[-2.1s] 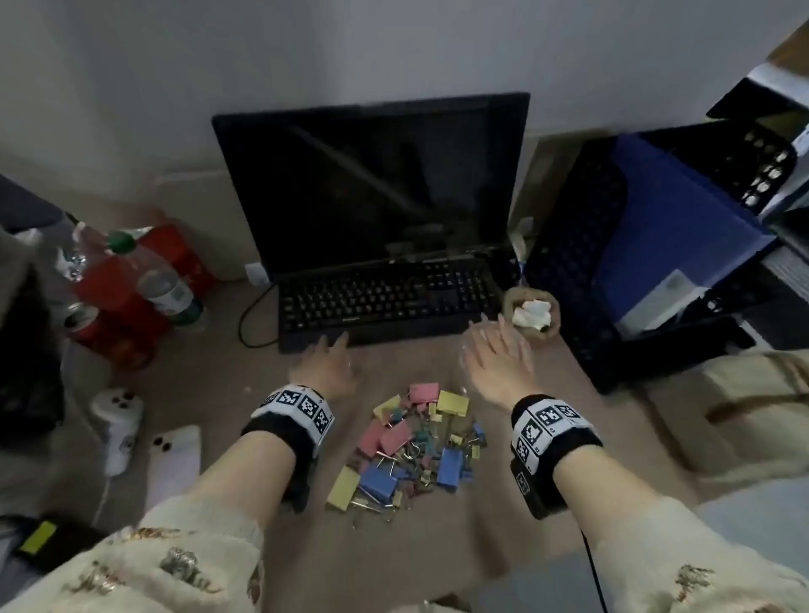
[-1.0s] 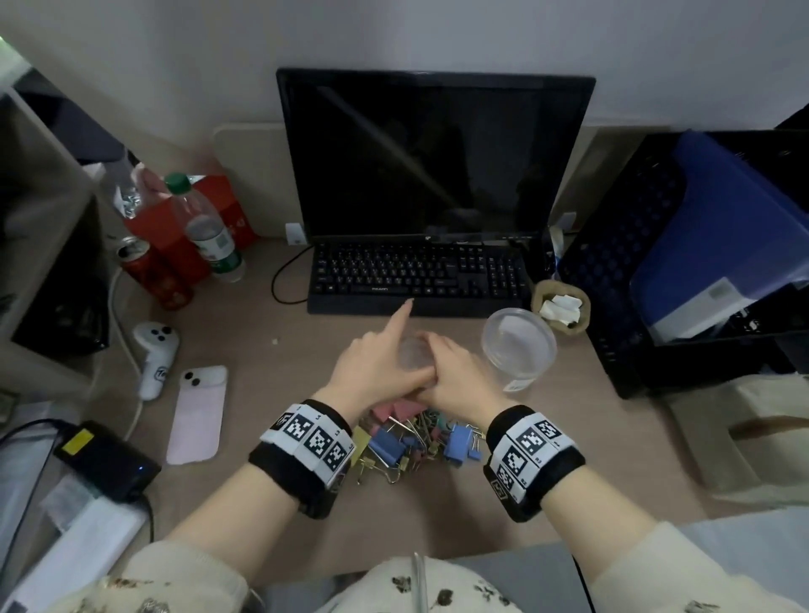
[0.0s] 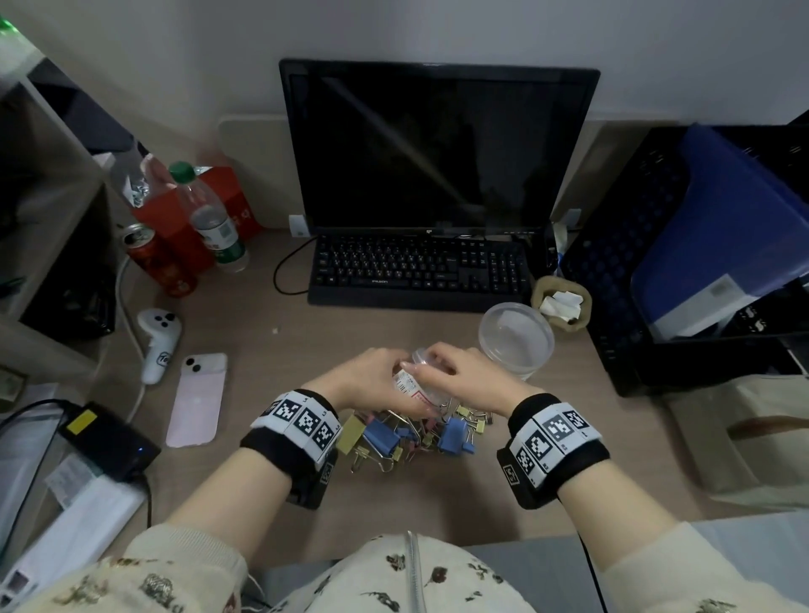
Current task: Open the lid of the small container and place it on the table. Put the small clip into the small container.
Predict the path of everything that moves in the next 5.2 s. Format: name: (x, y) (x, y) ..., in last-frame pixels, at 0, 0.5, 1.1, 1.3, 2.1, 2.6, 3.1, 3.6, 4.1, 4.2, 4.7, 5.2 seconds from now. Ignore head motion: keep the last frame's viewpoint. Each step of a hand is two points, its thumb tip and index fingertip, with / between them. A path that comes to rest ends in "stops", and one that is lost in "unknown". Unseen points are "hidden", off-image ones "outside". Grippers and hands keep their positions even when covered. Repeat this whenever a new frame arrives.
small clear plastic container: (416, 382) (392, 358) (360, 335) (360, 332) (364, 352) (371, 386) (366, 388) (366, 388) (364, 385) (363, 386) (369, 381) (373, 378)
small round clear lid: (432, 370) (466, 365) (426, 339) (406, 326) (399, 328) stops
left hand: (437, 417)/(421, 388) (409, 391)/(391, 335) (385, 353)/(358, 315) (372, 355)/(356, 312) (389, 379)/(362, 332) (395, 415)/(371, 365) (390, 417)/(369, 367) (390, 417)/(368, 367) (388, 411)/(364, 364) (387, 412)/(364, 365) (388, 406)/(368, 360) (392, 405)/(371, 353)
right hand: (409, 367)/(423, 363) (444, 397)/(454, 350) (412, 344)/(430, 323) (403, 347)/(412, 310) (433, 366)/(422, 358) (424, 447)/(419, 399) (431, 439)/(420, 409) (424, 428)/(419, 412) (403, 416)/(390, 395) (428, 401)/(412, 382) (437, 403)/(441, 370) (440, 404)/(441, 388)

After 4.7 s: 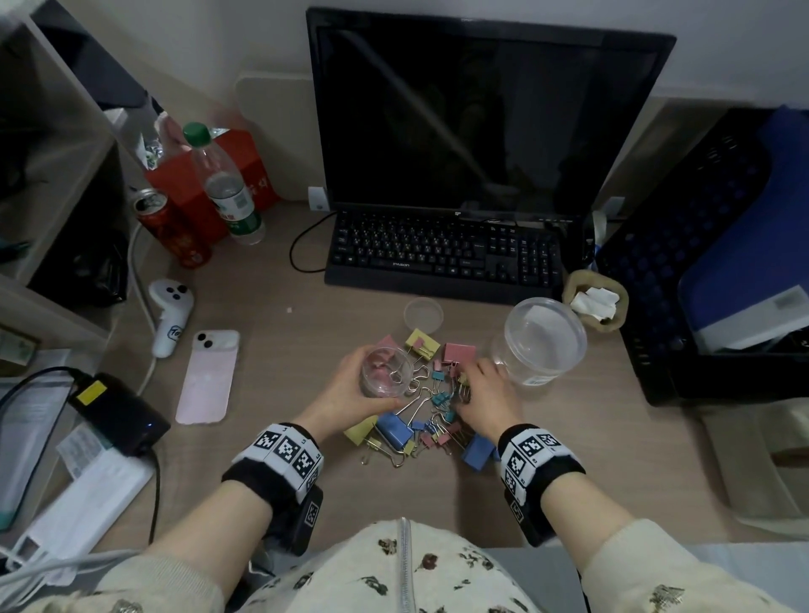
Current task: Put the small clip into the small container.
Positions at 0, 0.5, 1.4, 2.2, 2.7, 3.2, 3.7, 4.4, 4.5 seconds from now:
small clear plastic container: (386, 373) (390, 369) (405, 378) (388, 381) (387, 383) (402, 388) (401, 386) (390, 386) (390, 386)
small teal binder clip: hidden hidden hidden hidden hidden (438, 361) (402, 388) (393, 390) (392, 390)
left hand: (405, 401)/(385, 350) (409, 400)/(390, 343) (422, 410)/(408, 355) (403, 415)/(393, 360) (403, 416)/(389, 357) (416, 423)/(406, 365) (412, 422)/(402, 362) (405, 420)/(394, 362) (405, 419)/(394, 362)
right hand: (455, 398)/(461, 363) (458, 399)/(459, 383) (462, 368)/(468, 372) (449, 411)/(439, 389) (454, 396)/(452, 391) (443, 362)/(444, 353) (466, 379)/(453, 364) (466, 399)/(456, 377) (467, 403)/(457, 378)

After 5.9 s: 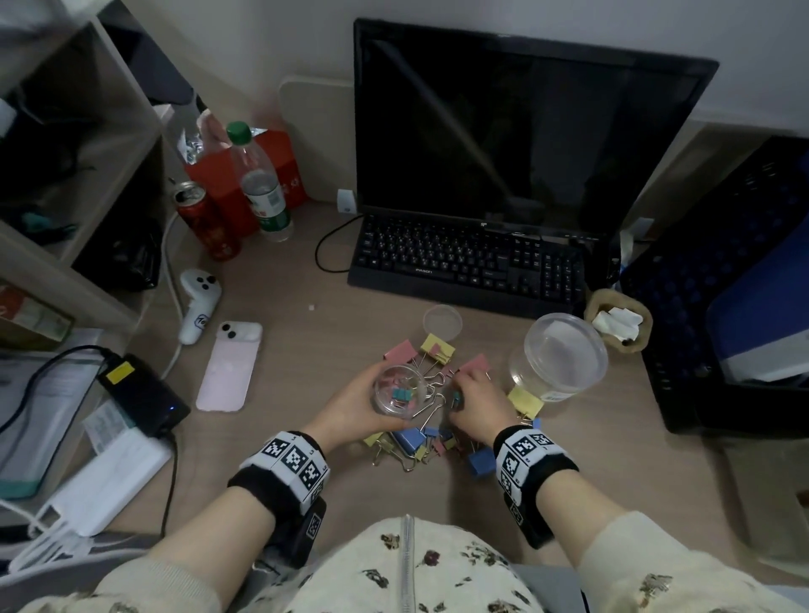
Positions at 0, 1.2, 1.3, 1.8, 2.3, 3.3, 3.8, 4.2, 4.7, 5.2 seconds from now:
small clear plastic container: (399, 392) (404, 383) (399, 379) (396, 373) (394, 374) (397, 376) (398, 374) (398, 375) (397, 376) (404, 375)
large yellow binder clip: (437, 349) (436, 349) (436, 349) (431, 350) (438, 356) (448, 361) stops
small teal binder clip: (401, 394) hidden hidden hidden (396, 378) (397, 380) (399, 378) stops
left hand: (412, 427)/(404, 367) (422, 420)/(407, 360) (419, 416)/(405, 360) (410, 407)/(398, 352) (410, 406)/(397, 350) (409, 408)/(399, 355) (413, 408)/(401, 354) (414, 409)/(403, 354) (413, 409)/(401, 354) (420, 408)/(407, 351)
right hand: (452, 410)/(452, 377) (452, 359)/(442, 348) (447, 363)/(446, 341) (440, 359)/(436, 344) (443, 362)/(444, 349) (472, 364)/(477, 357) (462, 374)/(468, 366) (464, 369)/(466, 367) (460, 379)/(467, 356) (475, 388)/(485, 363)

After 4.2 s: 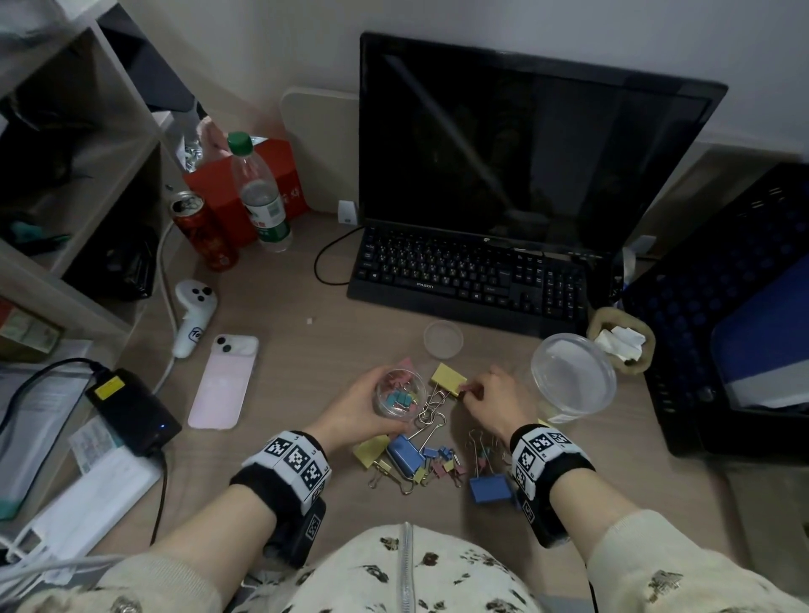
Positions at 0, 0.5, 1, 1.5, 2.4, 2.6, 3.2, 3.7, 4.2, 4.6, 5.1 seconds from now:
small clear plastic container: (398, 394) (397, 395) (404, 395) (405, 396) (414, 394) (405, 390) (398, 384) (395, 385) (388, 389) (386, 396) (405, 418)
large yellow binder clip: (447, 379) (447, 379) (447, 379) (447, 379) (447, 379) (447, 379) (468, 367) (483, 369) (493, 375) stops
small teal binder clip: (399, 398) (399, 399) (404, 398) (404, 398) (411, 398) (407, 394) (401, 388) (399, 390) (393, 391) (388, 400) (409, 421)
left hand: (414, 431)/(403, 373) (413, 431)/(401, 372) (420, 430)/(407, 370) (418, 429)/(408, 365) (428, 430)/(415, 367) (417, 426)/(408, 365) (416, 418)/(400, 364) (411, 419)/(395, 365) (405, 425)/(391, 369) (402, 435)/(389, 378) (426, 459)/(412, 394)
right hand: (466, 388)/(467, 386) (460, 398)/(468, 374) (476, 408)/(486, 382) (477, 403)/(477, 394) (447, 384)/(441, 350) (462, 391)/(471, 362) (459, 375)/(472, 366) (473, 368)/(490, 355) (464, 403)/(454, 379) (473, 387)/(466, 383) (438, 398)/(433, 383)

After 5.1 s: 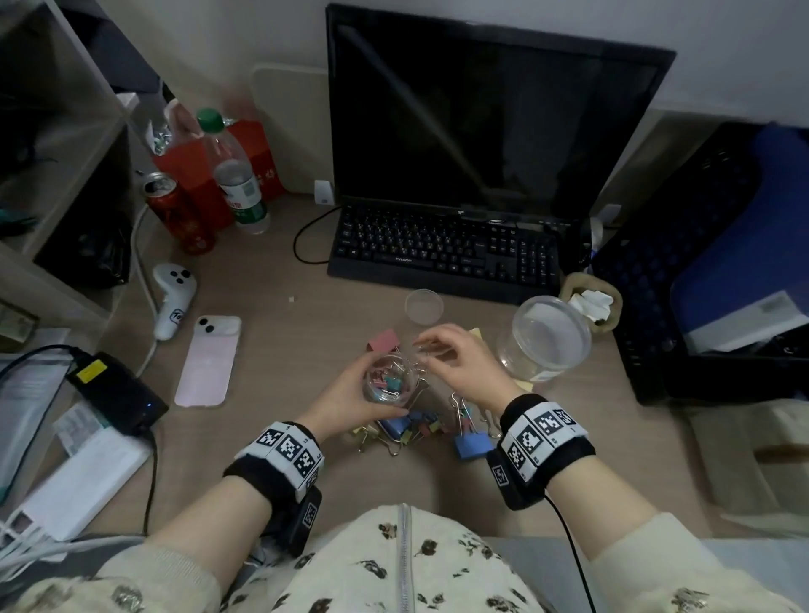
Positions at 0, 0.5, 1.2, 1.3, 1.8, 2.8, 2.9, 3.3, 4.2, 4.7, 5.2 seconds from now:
small clear plastic container: (389, 380) (376, 379) (382, 378) (384, 379) (398, 381) (363, 381) (362, 381) (365, 382) (373, 390) (381, 386) (391, 389)
small blue binder clip: hidden hidden (441, 394) (441, 384) (415, 367) hidden hidden hidden hidden hidden hidden
left hand: (411, 416)/(395, 359) (394, 416)/(376, 360) (400, 416)/(382, 360) (400, 416)/(384, 359) (422, 421)/(407, 361) (381, 414)/(364, 361) (381, 416)/(362, 361) (381, 416)/(365, 361) (387, 426)/(375, 368) (395, 424)/(385, 365) (410, 421)/(402, 368)
right hand: (420, 359)/(414, 346) (440, 427)/(430, 402) (453, 394)/(442, 388) (448, 388)/(440, 380) (415, 374)/(412, 371) (424, 445)/(416, 408) (424, 441)/(416, 412) (438, 439)/(441, 413) (435, 444)/(440, 410) (443, 411)/(438, 408) (380, 369)/(382, 367)

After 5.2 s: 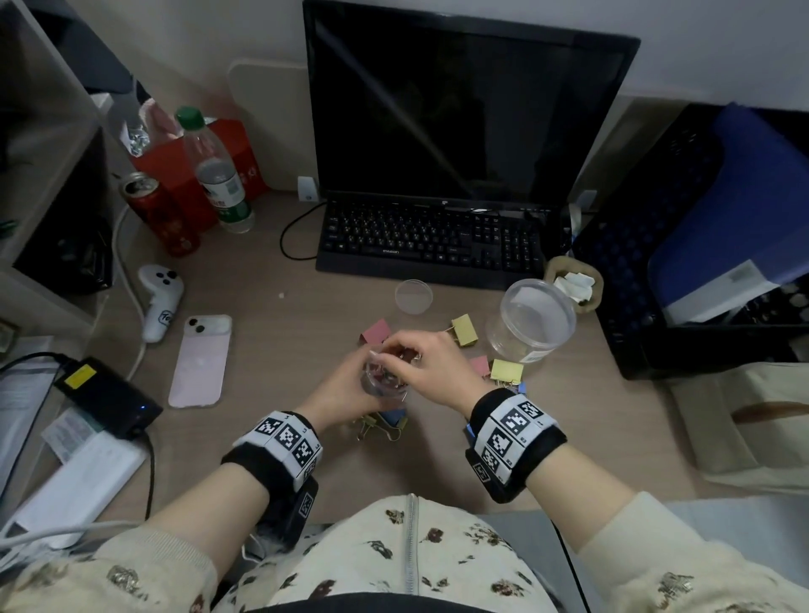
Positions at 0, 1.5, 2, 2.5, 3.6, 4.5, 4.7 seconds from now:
small clear plastic container: (387, 375) (355, 371) (345, 375) (359, 369) (331, 378) (320, 384) (324, 384)
large blue binder clip: (393, 415) (393, 393) (388, 394) (408, 381) stops
large yellow binder clip: hidden (363, 419) (363, 419) (363, 419) (366, 415) (358, 397) (359, 396)
left hand: (407, 405)/(396, 355) (376, 401)/(354, 351) (368, 404)/(341, 351) (379, 401)/(357, 351) (358, 403)/(330, 359) (347, 410)/(318, 365) (350, 411)/(324, 365)
right hand: (376, 354)/(378, 354) (412, 410)/(421, 401) (403, 407)/(408, 394) (434, 386)/(429, 384) (404, 430)/(400, 398) (394, 431)/(367, 418) (393, 434)/(382, 428)

